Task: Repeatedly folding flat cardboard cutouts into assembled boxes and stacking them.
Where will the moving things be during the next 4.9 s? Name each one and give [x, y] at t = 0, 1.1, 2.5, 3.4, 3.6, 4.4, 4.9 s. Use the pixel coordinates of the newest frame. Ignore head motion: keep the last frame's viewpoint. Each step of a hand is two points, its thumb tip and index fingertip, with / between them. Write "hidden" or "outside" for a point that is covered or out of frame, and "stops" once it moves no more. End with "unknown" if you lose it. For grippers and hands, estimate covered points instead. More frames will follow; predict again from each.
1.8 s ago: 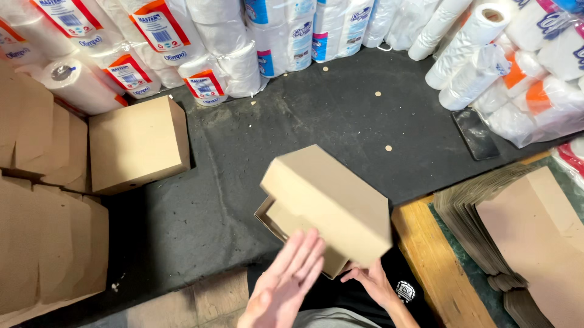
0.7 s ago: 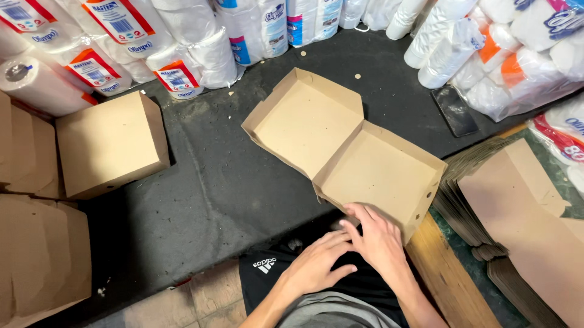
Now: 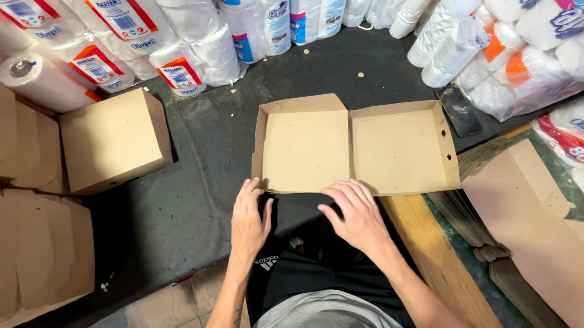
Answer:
brown cardboard box: [352, 148] [338, 153] [300, 135] [275, 149] [274, 153] stops
left hand: [271, 199]/[264, 192] [234, 191]/[240, 184] [304, 210]/[298, 187] [283, 202]/[273, 187] [253, 197]/[245, 195] [237, 194]/[235, 193] [190, 200]/[165, 198]
right hand: [321, 207]/[321, 191] [283, 198]/[281, 197] [343, 211]/[349, 201] [375, 203]/[373, 202] [393, 194]/[389, 190] [258, 194]/[258, 192] [285, 233]/[295, 239]

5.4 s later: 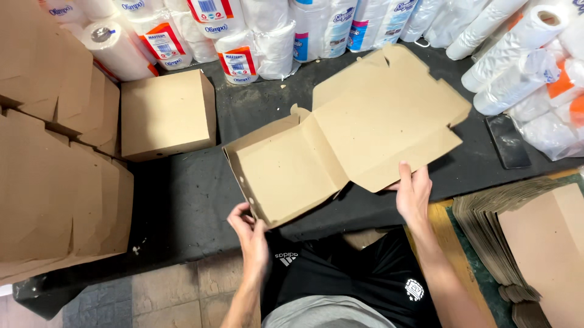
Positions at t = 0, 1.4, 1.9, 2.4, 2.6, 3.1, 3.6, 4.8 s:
brown cardboard box: [338, 141] [350, 107] [391, 125] [375, 170] [374, 170] outside outside outside
left hand: [260, 225]/[249, 206] [296, 208]/[289, 203] [296, 237]/[300, 231] [268, 276]/[271, 269] [264, 271]/[254, 249] [297, 215]/[297, 211] [296, 213]/[295, 216] [293, 215]/[291, 220]
right hand: [405, 162]/[405, 159] [362, 212]/[364, 209] [410, 238]/[405, 231] [374, 196]/[384, 148] [373, 199]/[380, 153] [540, 285]/outside [574, 308]/outside [565, 317]/[544, 308]

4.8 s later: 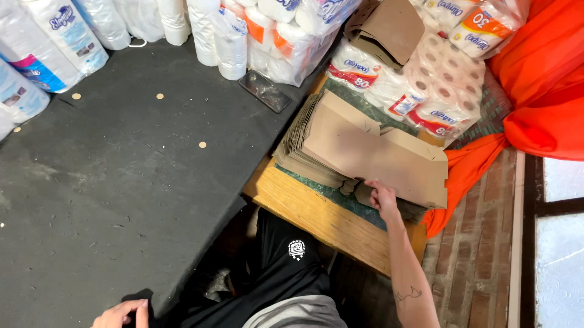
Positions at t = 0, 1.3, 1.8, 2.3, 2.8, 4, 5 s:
brown cardboard box: [376, 155] [228, 270] stops
brown cardboard box: hidden outside [124, 280] [91, 284] [101, 229] [135, 210] [125, 214]
left hand: [145, 300]/[150, 304] outside [171, 313]/[158, 322] outside/[106, 320] [72, 265]/[58, 249] [177, 256]/[138, 245] [166, 257]/[127, 254]
right hand: [375, 180]/[365, 183] [257, 249]/[278, 249] [228, 298]/[226, 248] [204, 265]/[209, 242] [235, 210]/[237, 198] [188, 248]/[197, 248] [195, 251]/[192, 247]

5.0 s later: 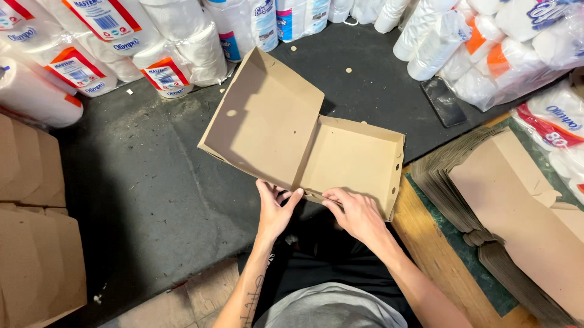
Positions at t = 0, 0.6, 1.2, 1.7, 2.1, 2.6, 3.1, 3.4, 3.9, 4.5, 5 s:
brown cardboard box: [308, 144] [337, 143] [338, 144] [338, 145] [310, 169] [321, 145] [295, 137] [296, 135] [296, 148] [287, 149] [284, 148]
left hand: [302, 193]/[277, 176] [259, 212]/[247, 195] [262, 216]/[258, 201] [235, 205]/[241, 203] [238, 182]/[248, 179] [306, 198]/[293, 183] [320, 190]/[305, 185] [321, 189]/[305, 185] [267, 192]/[256, 191] [251, 194]/[259, 191] [249, 196]/[261, 190]
right hand: [327, 202]/[324, 197] [356, 188]/[352, 191] [271, 197]/[279, 200] [278, 203]/[278, 206] [320, 245]/[314, 252] [364, 198]/[365, 190] [361, 200]/[364, 197] [364, 203]/[362, 200] [408, 185]/[399, 176] [279, 188]/[278, 183] [281, 190]/[280, 188]

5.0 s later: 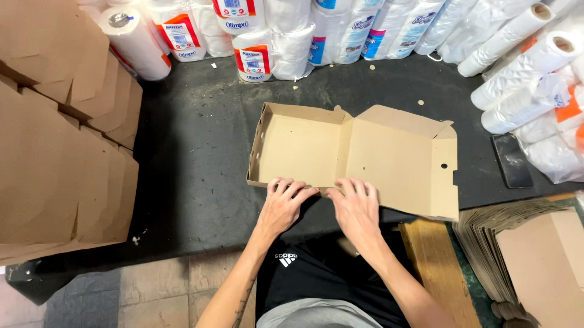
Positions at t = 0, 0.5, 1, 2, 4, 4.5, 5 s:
brown cardboard box: [349, 159] [355, 166] [333, 142] [339, 117] outside outside outside
left hand: [303, 193]/[315, 191] [254, 190]/[240, 168] [294, 243]/[272, 224] [288, 210]/[284, 196] unknown
right hand: [332, 197]/[331, 195] [401, 210]/[377, 219] [403, 167]/[408, 179] [342, 217]/[343, 214] [529, 291]/outside outside [542, 323]/outside

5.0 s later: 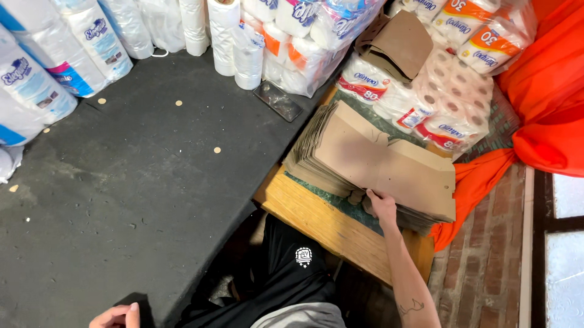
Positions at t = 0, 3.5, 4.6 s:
brown cardboard box: [385, 166] [294, 204] [294, 204]
brown cardboard box: hidden [157, 250] [190, 239]
left hand: [134, 304]/[133, 310] [161, 301]/[153, 274] [139, 301]/[102, 245]
right hand: [367, 190]/[373, 192] [218, 255]/[229, 234] [244, 218]/[237, 208]

